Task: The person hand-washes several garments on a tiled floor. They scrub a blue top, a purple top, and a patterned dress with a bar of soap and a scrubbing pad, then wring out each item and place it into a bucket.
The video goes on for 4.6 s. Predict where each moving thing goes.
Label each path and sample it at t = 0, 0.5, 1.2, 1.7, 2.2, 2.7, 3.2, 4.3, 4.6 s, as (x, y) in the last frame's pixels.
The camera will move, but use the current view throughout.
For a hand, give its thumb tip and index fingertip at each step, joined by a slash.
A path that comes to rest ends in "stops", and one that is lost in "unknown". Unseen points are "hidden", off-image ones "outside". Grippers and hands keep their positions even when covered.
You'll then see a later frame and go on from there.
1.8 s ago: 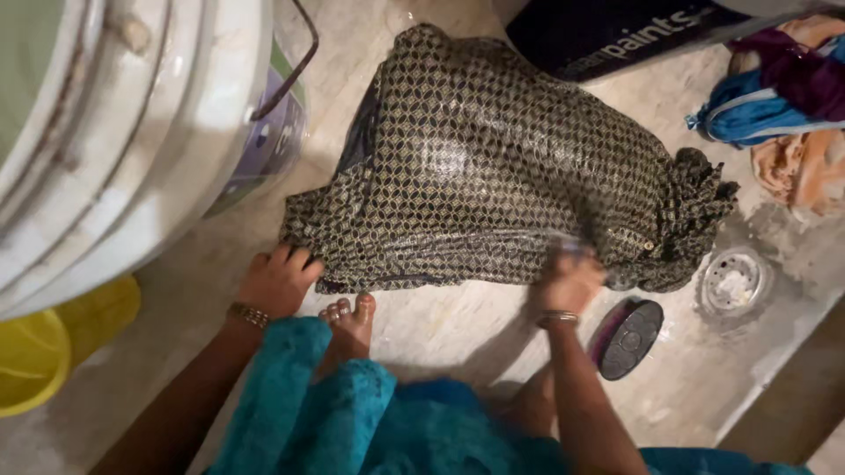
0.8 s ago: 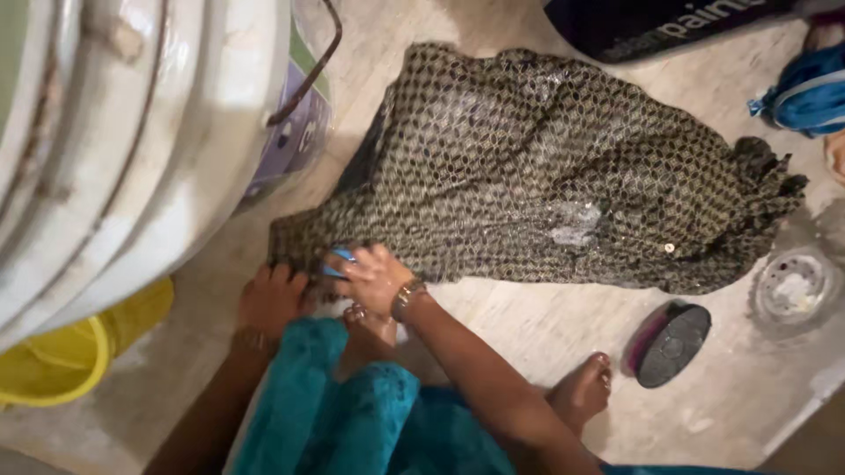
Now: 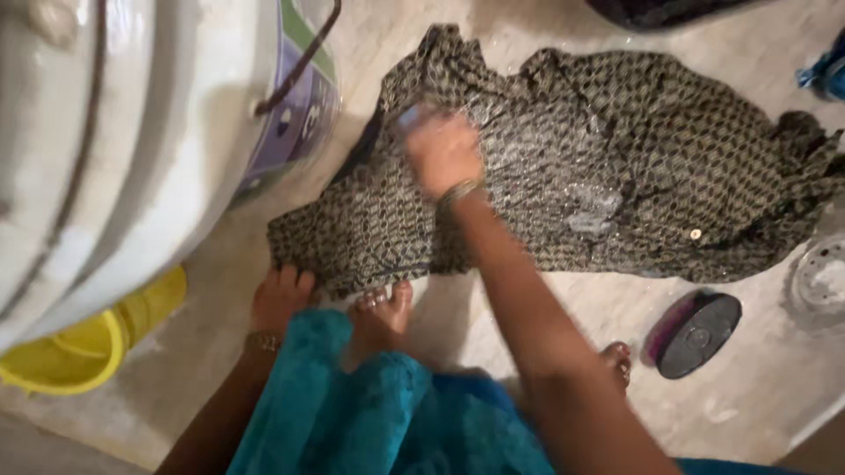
black and beige patterned dress: (541, 172) (549, 174) (572, 179) (545, 179) (532, 179) (554, 194) (528, 200) (482, 248) (492, 239)
blue soap bar: (419, 120) (424, 179) (429, 241) (524, 212) (721, 207) (395, 220) (602, 161) (694, 191) (589, 237)
left hand: (318, 297)/(307, 285) (315, 293)/(306, 278) (316, 283)/(309, 278) (364, 249)/(364, 238) (335, 246)/(337, 229) (318, 257)/(320, 253) (355, 246)/(346, 216) (244, 274)/(243, 270) (333, 287)/(323, 242)
right hand: (410, 160)/(412, 150) (384, 186)/(391, 167) (436, 248)/(429, 234) (515, 239)/(512, 218) (694, 202)/(718, 197) (410, 237)/(400, 232) (592, 174)/(606, 163) (651, 220)/(663, 186) (557, 261)/(578, 238)

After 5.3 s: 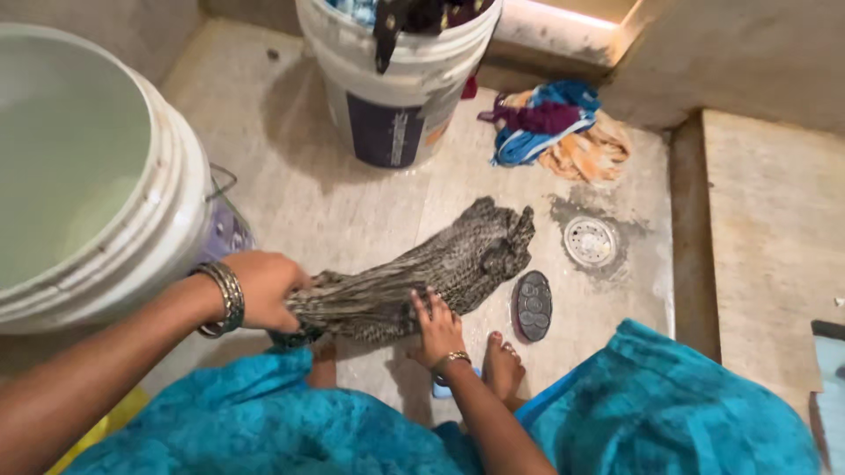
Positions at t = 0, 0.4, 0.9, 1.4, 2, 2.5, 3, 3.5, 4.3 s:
black and beige patterned dress: (416, 274) (377, 276) (403, 149) (401, 256) (381, 226) (382, 248) (379, 253) (393, 251) (402, 258)
left hand: (288, 333)/(296, 307) (275, 329)/(279, 279) (207, 199)/(193, 165) (314, 234)/(296, 232) (399, 232)/(389, 224) (377, 228)/(373, 234) (367, 244)/(360, 260) (365, 246)/(354, 244) (221, 227)/(212, 246)
right hand: (412, 355)/(423, 301) (508, 211)/(501, 215) (610, 84)/(616, 63) (499, 233)/(499, 232) (401, 251)/(406, 255) (398, 249)/(396, 254) (398, 246)/(397, 253) (414, 258)/(422, 246) (555, 220)/(561, 215)

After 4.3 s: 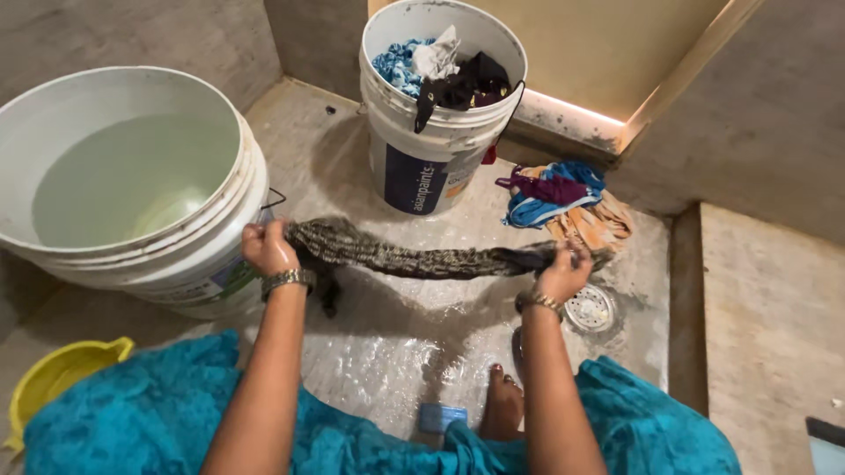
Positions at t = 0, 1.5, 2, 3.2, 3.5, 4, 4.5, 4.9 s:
black and beige patterned dress: (422, 261) (423, 283) (423, 283) (418, 281) (412, 252) (440, 252) (510, 224) (520, 160)
left hand: (282, 220)/(272, 235) (428, 301)/(421, 298) (416, 313)/(412, 313) (415, 299)/(401, 279) (369, 270)/(370, 253) (298, 294)/(287, 270) (326, 258)/(313, 244) (271, 127)/(270, 107)
right hand: (554, 243)/(559, 239) (434, 302)/(433, 300) (418, 312)/(417, 302) (458, 247)/(457, 249) (457, 209)/(475, 194) (662, 33)/outside outside outside

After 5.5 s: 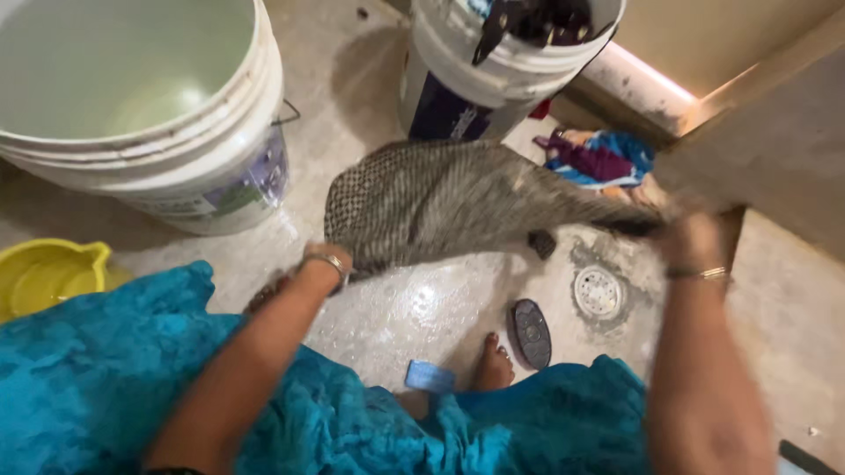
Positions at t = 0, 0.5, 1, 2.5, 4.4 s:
black and beige patterned dress: (456, 201) (445, 213) (454, 230) (466, 238) (452, 237)
blue soap bar: (429, 377) (430, 381) (405, 297) (377, 291) (464, 373)
black oval scrub brush: (529, 334) (529, 334) (529, 334) (529, 334) (531, 247)
left hand: (341, 271)/(347, 259) (365, 302)/(366, 279) (352, 315)/(351, 322) (348, 340)/(346, 345) (342, 350)/(345, 344)
right hand: (647, 223)/(643, 213) (440, 383)/(422, 359) (398, 305)/(402, 282) (382, 304)/(372, 286) (490, 262)/(513, 244)

